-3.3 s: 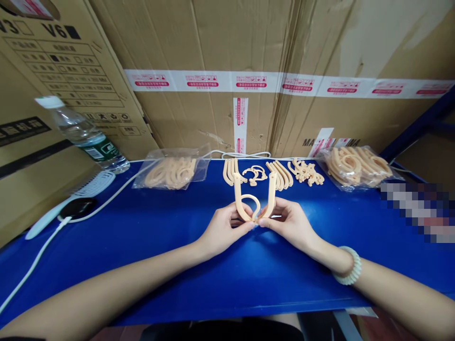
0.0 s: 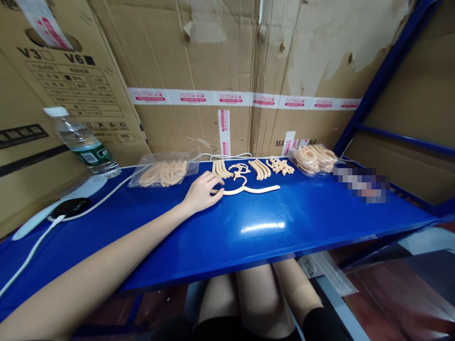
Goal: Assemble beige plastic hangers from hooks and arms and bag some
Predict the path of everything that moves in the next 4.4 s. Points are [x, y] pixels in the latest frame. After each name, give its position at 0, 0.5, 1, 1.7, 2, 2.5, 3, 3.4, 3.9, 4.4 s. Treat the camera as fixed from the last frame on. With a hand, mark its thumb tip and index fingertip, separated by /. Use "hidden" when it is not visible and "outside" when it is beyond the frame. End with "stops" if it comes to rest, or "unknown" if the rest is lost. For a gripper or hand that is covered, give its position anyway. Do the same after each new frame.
beige plastic hanger: [244, 188] [244, 188] [244, 188] [244, 185] [243, 181] [240, 179] stops
beige hanger hook: [242, 168] [242, 168] [242, 168] [242, 168] [242, 168] [242, 168] [242, 168] [242, 168] [241, 164] [247, 146]
left hand: [222, 187]/[223, 186] [221, 186]/[223, 185] [220, 186]/[222, 186] [220, 190]/[222, 191] [220, 187]/[222, 188] [217, 185]/[221, 185] [207, 178]/[218, 173] [208, 178]/[220, 175] [204, 178]/[218, 177] [208, 176]/[213, 178]

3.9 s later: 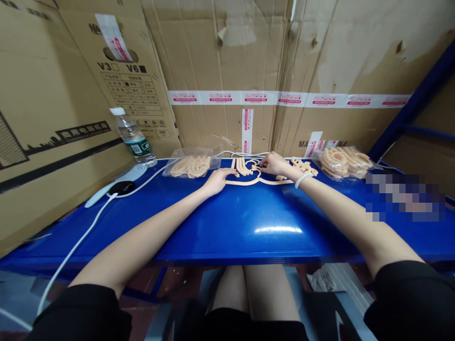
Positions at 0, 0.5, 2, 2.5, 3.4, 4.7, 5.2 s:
beige hanger hook: [261, 165] [267, 147] [269, 171] [264, 171] [267, 172] [250, 175] [247, 177]
beige curved hanger arm: [233, 166] [229, 166] [237, 181] [236, 187] [237, 180] stops
left hand: [225, 175]/[238, 176] [229, 174]/[234, 176] [261, 191]/[250, 191] [260, 193]/[251, 196] [262, 192]/[251, 186] [260, 191]/[250, 184] [261, 191]/[251, 182]
right hand: [262, 169]/[261, 170] [270, 144]/[271, 147] [264, 185]/[263, 187] [262, 188]/[263, 189] [258, 188]/[263, 189] [286, 159]/[282, 161] [269, 183]/[269, 174]

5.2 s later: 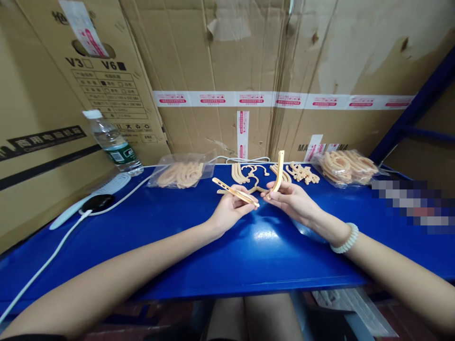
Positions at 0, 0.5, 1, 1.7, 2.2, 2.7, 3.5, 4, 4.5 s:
beige hanger hook: [242, 191] [245, 194] [250, 189] [260, 177] [259, 183] stops
beige curved hanger arm: [233, 191] [238, 189] [236, 189] [237, 194] [238, 198] [240, 197] stops
beige curved hanger arm: [279, 174] [274, 186] [275, 185] [277, 195] [277, 200] [278, 199] stops
left hand: [259, 206]/[247, 194] [261, 211]/[249, 199] [261, 209]/[249, 199] [227, 188]/[223, 185] [230, 196]/[232, 191] [233, 194]/[236, 195] [230, 188]/[231, 189] stops
right hand: [268, 196]/[268, 185] [260, 210]/[262, 202] [257, 211]/[263, 202] [285, 194]/[287, 190] [284, 200]/[281, 192] [285, 199]/[288, 196] [354, 149]/[347, 147] unknown

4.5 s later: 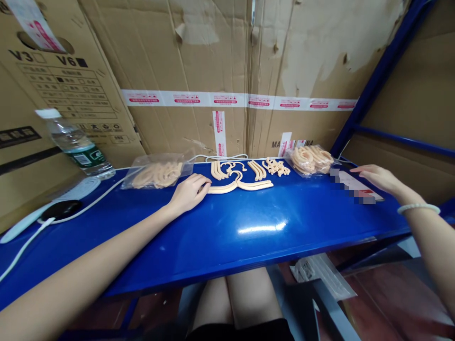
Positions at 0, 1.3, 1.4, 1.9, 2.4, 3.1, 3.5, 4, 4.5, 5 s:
right hand: [360, 171]/[351, 173] [380, 171]/[373, 169] [383, 161]/[381, 155] [251, 182]/[249, 175] [252, 186]/[253, 185] [263, 177]/[261, 175] [265, 183]/[265, 179] stops

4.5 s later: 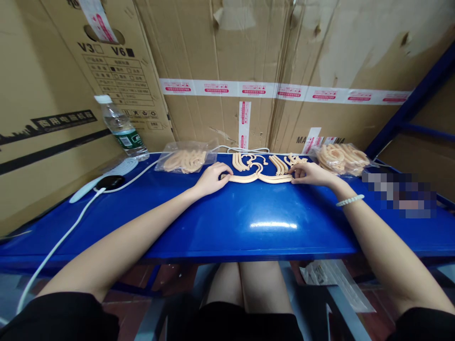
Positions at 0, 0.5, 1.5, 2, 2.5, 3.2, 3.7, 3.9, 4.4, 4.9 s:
beige curved hanger arm: [241, 181] [240, 180] [226, 175] stops
beige hanger hook: [262, 158] [262, 158] [262, 158] [261, 157] [270, 149] [264, 163] [260, 168] [260, 168] [265, 169] [257, 174]
beige curved hanger arm: [235, 163] [235, 163] [235, 163] [236, 161] [227, 151] [235, 168] [233, 179] [234, 181] [234, 178] [237, 172]
left hand: [229, 175]/[232, 177] [224, 173]/[231, 175] [225, 166]/[235, 166] [231, 167]/[238, 169] [234, 158]/[241, 158] [253, 182]/[247, 177] [256, 186]/[245, 188] [257, 187]/[245, 191] [259, 189]/[246, 190] [258, 191]/[250, 183]
right hand: [291, 182]/[288, 175] [291, 182]/[289, 177] [285, 162]/[284, 159] [266, 164]/[264, 164] [279, 144]/[279, 147] [259, 180]/[261, 176] [257, 182]/[258, 182] [258, 183]/[260, 183] [254, 184]/[261, 183] [253, 185]/[256, 187]

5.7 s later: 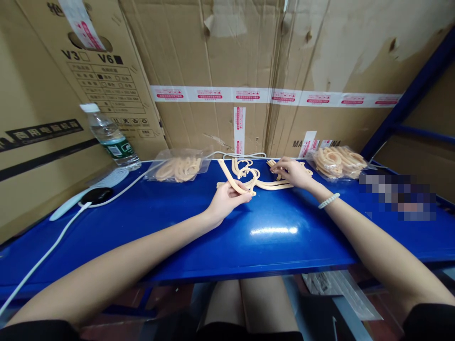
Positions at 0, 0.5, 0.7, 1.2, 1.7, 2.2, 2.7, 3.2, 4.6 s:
beige hanger hook: [245, 187] [242, 179] [241, 181] [241, 184] [248, 180] [248, 166] [254, 169] [256, 179] [257, 177]
beige curved hanger arm: [231, 179] [230, 178] [228, 178] [232, 181] [234, 179] [225, 173] [233, 183] [238, 195] [242, 190]
beige curved hanger arm: [274, 168] [266, 156] [267, 162] [264, 174] [265, 175] [278, 173] [276, 183] [275, 194] [275, 190]
left hand: [255, 196]/[247, 189] [253, 196]/[244, 189] [252, 196]/[243, 188] [256, 200]/[245, 190] [255, 199]/[245, 190] [245, 181]/[239, 179] [227, 182]/[224, 177] [230, 193]/[228, 191] [238, 188]/[242, 182]
right hand: [274, 170]/[271, 172] [271, 168]/[274, 166] [260, 183]/[261, 177] [256, 197]/[255, 190] [253, 201]/[255, 193] [267, 180]/[272, 176] [284, 184]/[285, 183] [286, 193]/[287, 191] [283, 188]/[284, 184]

